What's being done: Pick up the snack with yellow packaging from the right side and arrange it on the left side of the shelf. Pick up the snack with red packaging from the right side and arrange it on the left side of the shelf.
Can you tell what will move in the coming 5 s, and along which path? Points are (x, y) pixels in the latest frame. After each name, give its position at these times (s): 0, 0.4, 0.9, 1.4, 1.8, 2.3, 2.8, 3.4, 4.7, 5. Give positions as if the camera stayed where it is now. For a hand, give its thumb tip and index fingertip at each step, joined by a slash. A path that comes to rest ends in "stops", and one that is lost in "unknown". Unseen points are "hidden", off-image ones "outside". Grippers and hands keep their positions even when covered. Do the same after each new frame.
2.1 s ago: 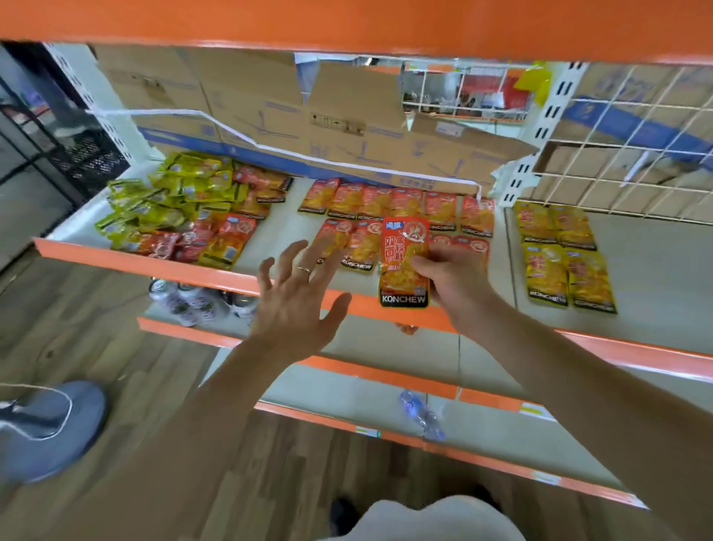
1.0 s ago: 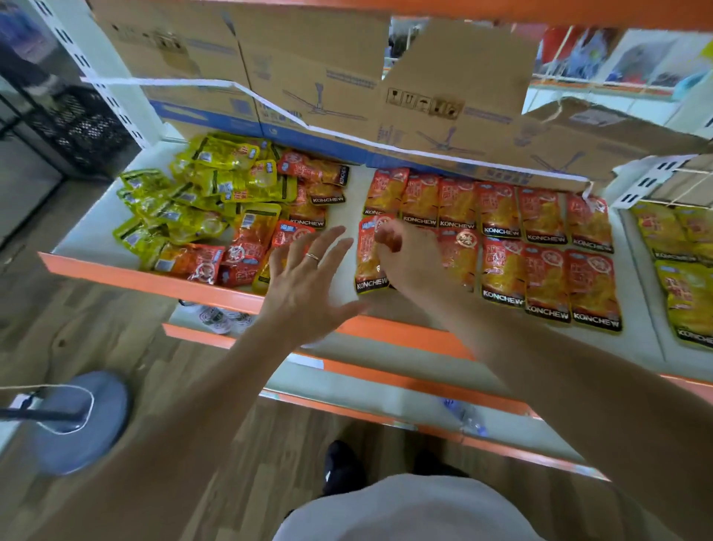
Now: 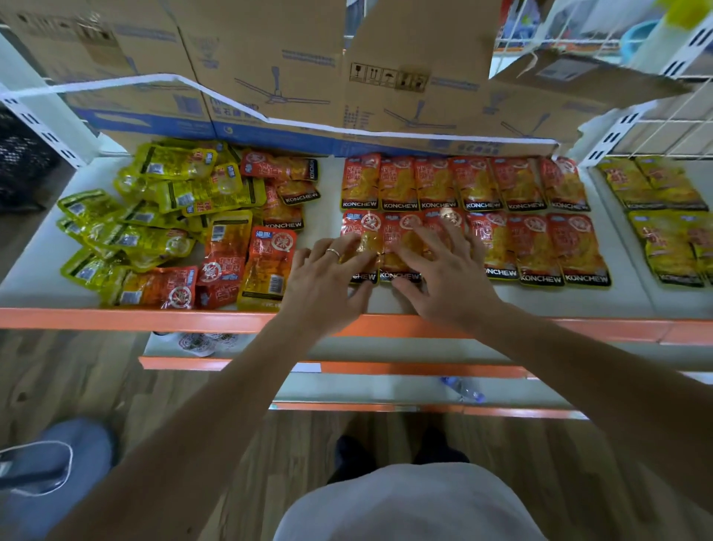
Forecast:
left hand: (368, 282)/(368, 255) (369, 281)/(368, 251) (372, 280)/(365, 247) (455, 271)/(445, 230) outside outside outside outside outside outside
right hand: (394, 278)/(394, 246) (397, 277)/(396, 244) (398, 273)/(407, 227) (520, 253)/(527, 204) outside outside outside outside outside outside

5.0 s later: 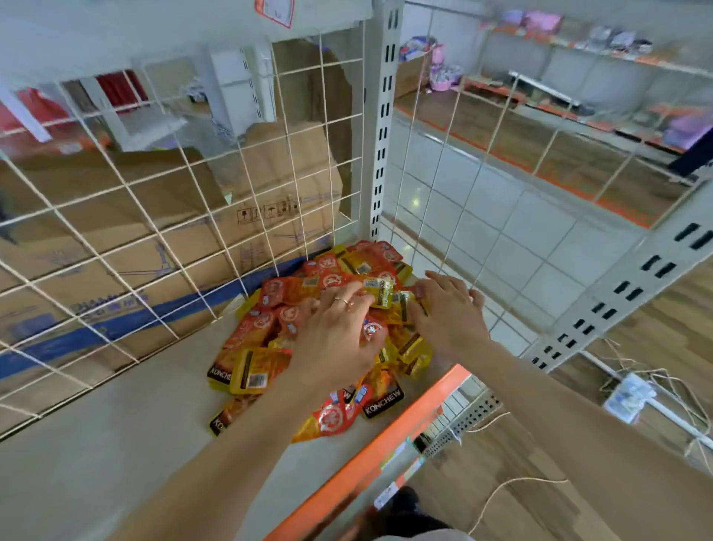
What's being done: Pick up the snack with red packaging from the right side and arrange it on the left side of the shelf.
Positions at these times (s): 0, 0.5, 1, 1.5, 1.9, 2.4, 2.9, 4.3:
red KONCHEW snack packet: hidden hidden (354, 281) (354, 281) (354, 281) (359, 272) (308, 299) outside
red KONCHEW snack packet: hidden hidden hidden (382, 288) (383, 280) (403, 264) (370, 279) outside
left hand: (383, 324)/(372, 292) (403, 320)/(399, 289) (396, 331)/(406, 327) (368, 331)/(378, 322) (385, 309)/(369, 309) (357, 283)/(335, 255) (301, 298)/(305, 291) outside
right hand: (412, 298)/(413, 286) (421, 286)/(420, 283) (421, 283)/(417, 278) (406, 290)/(400, 277) (398, 268)/(399, 271) (421, 240)/(416, 243) (376, 256)/(386, 257) outside

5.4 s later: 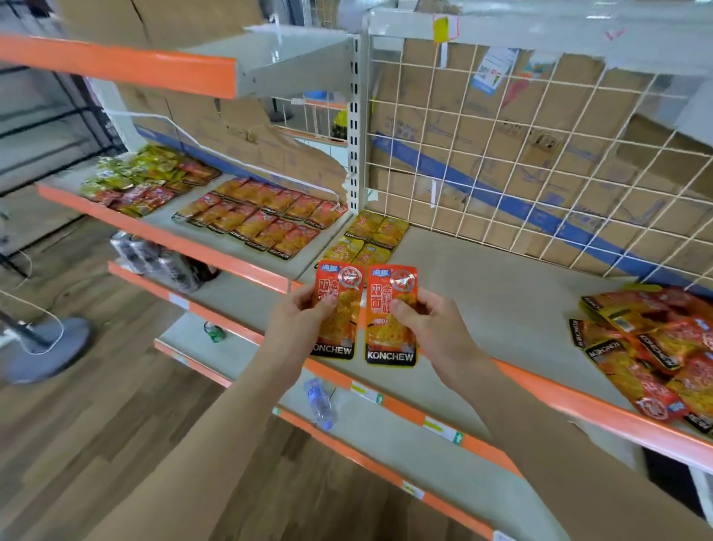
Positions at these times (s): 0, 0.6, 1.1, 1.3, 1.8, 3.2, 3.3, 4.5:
red KONCHEW snack packet: (335, 310) (149, 284) (132, 269) (133, 253) (189, 221) (253, 231) (254, 233) (263, 244)
red KONCHEW snack packet: (392, 315) (215, 291) (188, 273) (191, 251) (242, 229) (284, 245) (285, 249) (286, 254)
left hand: (333, 296)/(340, 287) (153, 276)/(161, 268) (137, 270)/(151, 258) (134, 263)/(149, 247) (189, 228)/(197, 216) (254, 239)/(264, 216) (252, 238)/(265, 218) (263, 246)/(271, 229)
right hand: (390, 303)/(383, 301) (213, 281)/(206, 275) (198, 278)/(180, 261) (193, 255)/(191, 236) (245, 226)/(255, 213) (295, 247)/(297, 220) (292, 249)/(299, 226) (290, 253)/(304, 238)

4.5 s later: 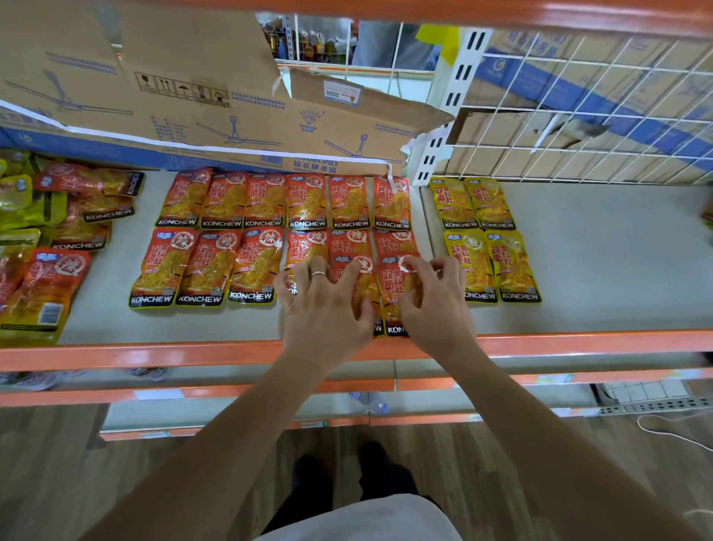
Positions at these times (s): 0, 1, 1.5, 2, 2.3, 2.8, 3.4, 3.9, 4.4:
left hand: (366, 297)/(352, 261) (371, 304)/(359, 270) (402, 298)/(393, 258) (590, 309)/(557, 262) outside/(709, 272) outside outside outside outside
right hand: (408, 290)/(410, 257) (394, 297)/(398, 264) (446, 290)/(452, 252) (644, 308)/(626, 248) outside outside outside outside outside

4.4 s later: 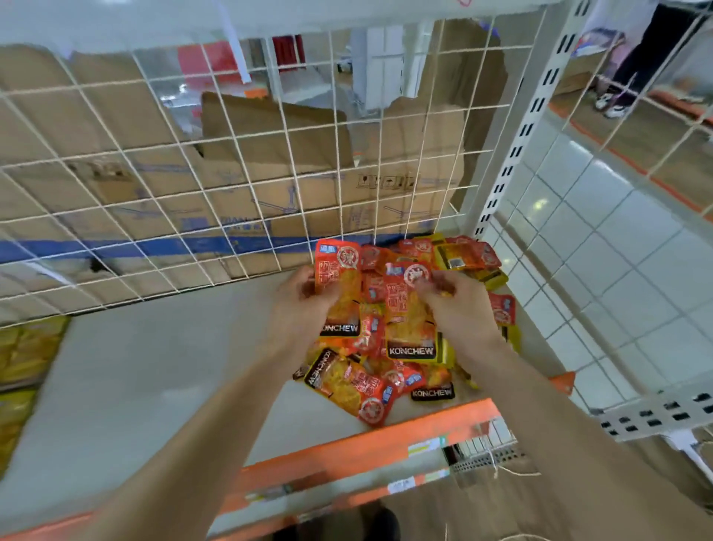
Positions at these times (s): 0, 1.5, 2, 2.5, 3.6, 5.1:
red KONCHEW snack packet: (339, 288) outside outside outside outside hidden
red KONCHEW snack packet: (410, 310) outside outside outside outside hidden
left hand: (342, 285)/(341, 274) outside outside outside outside (267, 461)/(288, 388)
right hand: (416, 276)/(422, 284) outside outside outside outside (298, 473)/(347, 416)

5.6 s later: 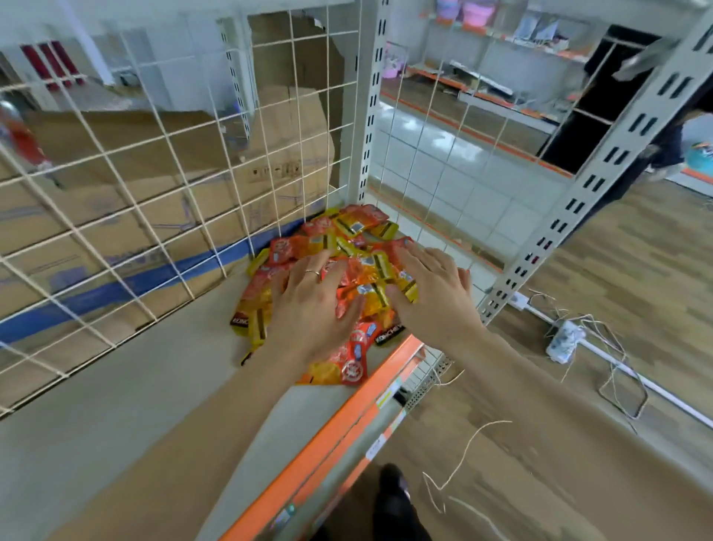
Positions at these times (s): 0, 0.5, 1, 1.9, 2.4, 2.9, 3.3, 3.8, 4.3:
red KONCHEW snack packet: hidden (328, 242) (340, 251) (149, 402) outside hidden hidden hidden hidden
red KONCHEW snack packet: hidden (393, 251) (388, 246) (219, 318) outside hidden hidden hidden hidden
left hand: (358, 295)/(343, 263) (366, 269)/(347, 242) (345, 254)/(335, 251) (147, 406)/(130, 406) unknown
right hand: (388, 282)/(396, 243) (404, 264)/(400, 238) (415, 238)/(412, 234) (232, 345)/(242, 314) outside unknown

